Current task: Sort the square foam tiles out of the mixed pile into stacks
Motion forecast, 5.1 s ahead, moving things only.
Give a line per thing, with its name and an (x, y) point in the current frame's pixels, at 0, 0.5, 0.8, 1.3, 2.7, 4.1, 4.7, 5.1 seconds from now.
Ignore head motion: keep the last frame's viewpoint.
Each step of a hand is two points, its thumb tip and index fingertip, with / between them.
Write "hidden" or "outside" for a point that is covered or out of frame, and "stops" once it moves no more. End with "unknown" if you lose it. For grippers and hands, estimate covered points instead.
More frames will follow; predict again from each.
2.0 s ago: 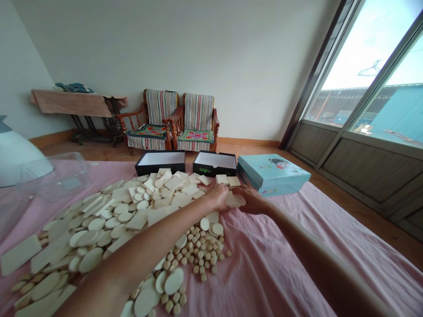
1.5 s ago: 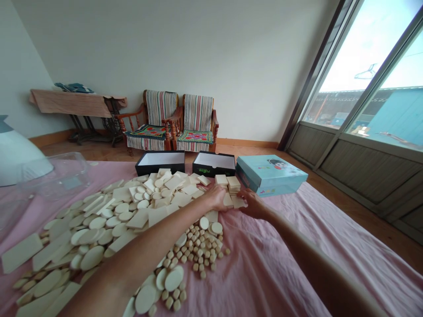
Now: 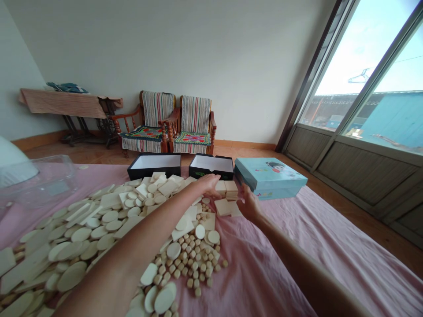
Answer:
square cream foam tile: hidden hidden hidden hidden (213, 205) (222, 205) stops
round cream foam disc: (213, 237) (213, 237) (213, 237) (213, 237) (213, 237) (211, 223) (227, 249) (225, 248)
left hand: (221, 198)/(220, 181) (229, 217)/(224, 205) (228, 216)/(226, 199) (200, 220)/(205, 204) (116, 266)/(128, 253) (121, 263)/(129, 253) (120, 263)/(129, 254) (125, 264)/(134, 257)
right hand: (241, 199)/(237, 184) (272, 217)/(270, 213) (272, 217)/(268, 213) (270, 220)/(266, 214) (212, 216)/(207, 202) (213, 228)/(211, 219) (208, 234)/(208, 217) (215, 219)/(212, 220)

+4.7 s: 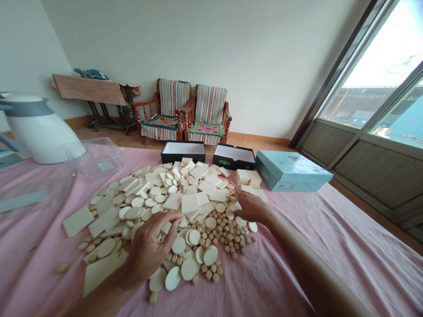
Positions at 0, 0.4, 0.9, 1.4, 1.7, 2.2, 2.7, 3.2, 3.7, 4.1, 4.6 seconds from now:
square cream foam tile: hidden (237, 192) (261, 187) (256, 192) stops
left hand: (177, 223)/(182, 218) (181, 224)/(186, 221) (194, 227)/(202, 224) (193, 226)/(202, 222) (200, 226)/(208, 222) (238, 202)/(245, 189) (239, 192)/(244, 182) (242, 193)/(246, 182) (242, 193)/(246, 183) (235, 215)/(245, 203) (205, 217)/(212, 205)
right hand: (236, 213)/(234, 200) (243, 200)/(240, 202) (265, 180)/(260, 181) (262, 185)/(257, 185) (255, 199)/(251, 185) (258, 199)/(255, 185) (267, 199)/(260, 190) (266, 200)/(259, 189) (267, 200)/(261, 188) (264, 200)/(261, 191) (247, 181)/(242, 176)

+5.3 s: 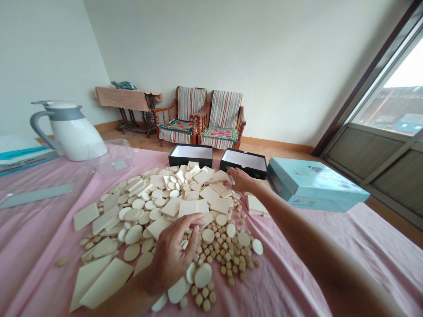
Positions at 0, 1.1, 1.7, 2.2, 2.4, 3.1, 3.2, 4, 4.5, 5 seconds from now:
square cream foam tile: (220, 205) (222, 205) (244, 203) (270, 203) stops
left hand: (196, 228)/(204, 218) (197, 227)/(204, 219) (198, 228)/(204, 220) (205, 232)/(213, 223) (238, 227)/(245, 202) (252, 207)/(255, 192) (251, 207)/(255, 191) (253, 209)/(261, 194) (256, 211)/(260, 194) (258, 213)/(261, 198)
right hand: (231, 185)/(228, 177) (233, 210)/(230, 201) (252, 210)/(250, 202) (270, 203)/(277, 203) (279, 202)/(278, 203) (275, 211)/(273, 200) (275, 212)/(272, 199) (272, 216)/(272, 193) (269, 213)/(268, 194) (269, 212)/(269, 193)

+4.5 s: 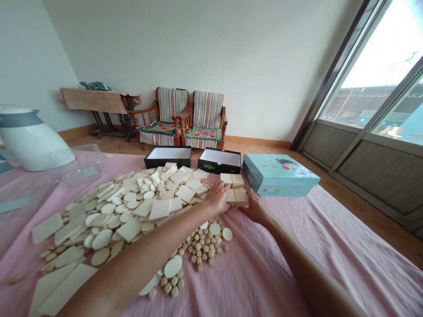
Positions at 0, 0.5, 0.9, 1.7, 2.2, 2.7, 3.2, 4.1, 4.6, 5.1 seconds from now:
left hand: (229, 205)/(232, 189) (230, 207)/(233, 192) (228, 206)/(232, 193) (226, 206)/(230, 197) (228, 205)/(231, 190) (181, 222)/(186, 212) (168, 229)/(176, 222) (197, 262)/(207, 252) (194, 224)/(196, 224) (178, 203)/(183, 203)
right hand: (241, 205)/(240, 188) (241, 205)/(241, 187) (241, 203)/(241, 188) (241, 205)/(240, 185) (242, 206)/(240, 187) (241, 232)/(235, 229) (225, 239)/(216, 229) (194, 209)/(189, 204) (213, 210)/(209, 207) (214, 214)/(209, 211)

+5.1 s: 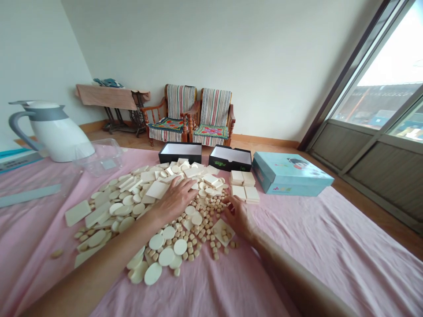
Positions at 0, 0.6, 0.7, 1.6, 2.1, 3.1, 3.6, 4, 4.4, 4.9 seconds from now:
square cream foam tile: (210, 179) (208, 179) (207, 179) (238, 191) stops
square cream foam tile: hidden hidden hidden (216, 182) (215, 181) (250, 184) (251, 191) (252, 191) (251, 191) (249, 192)
left hand: (193, 196)/(198, 196) (192, 212)/(196, 209) (192, 212)/(196, 209) (192, 212)/(198, 207) (192, 213)/(197, 209) (192, 212)/(198, 207) (191, 211)/(197, 207) (186, 205)/(192, 202) (184, 202)/(189, 200) (171, 193)/(176, 192)
right hand: (227, 208)/(222, 205) (208, 183)/(212, 179) (208, 183)/(212, 180) (235, 192)/(242, 189) (216, 186)/(218, 184) (245, 185)/(251, 181) (254, 188)/(259, 188) (254, 199)/(256, 190) (254, 196)/(255, 188) (210, 192)/(207, 184)

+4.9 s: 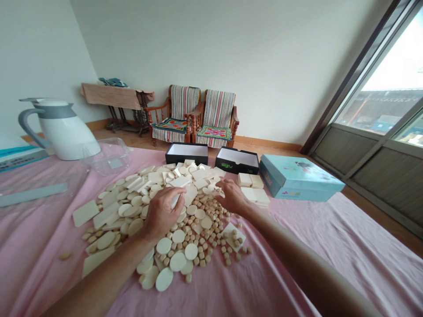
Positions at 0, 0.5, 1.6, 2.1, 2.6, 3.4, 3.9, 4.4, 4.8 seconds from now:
square cream foam tile: (199, 175) (198, 174) (247, 186) (249, 191) stops
square cream foam tile: hidden hidden (190, 193) (188, 196) (188, 198) (263, 190) stops
right hand: (219, 195)/(216, 186) (203, 180)/(197, 174) (241, 184)/(245, 181) (199, 199)/(186, 189) (194, 203)/(186, 190) (259, 189)/(270, 191) (274, 191)/(276, 199) (273, 199)/(274, 209) (251, 247)/(227, 231)

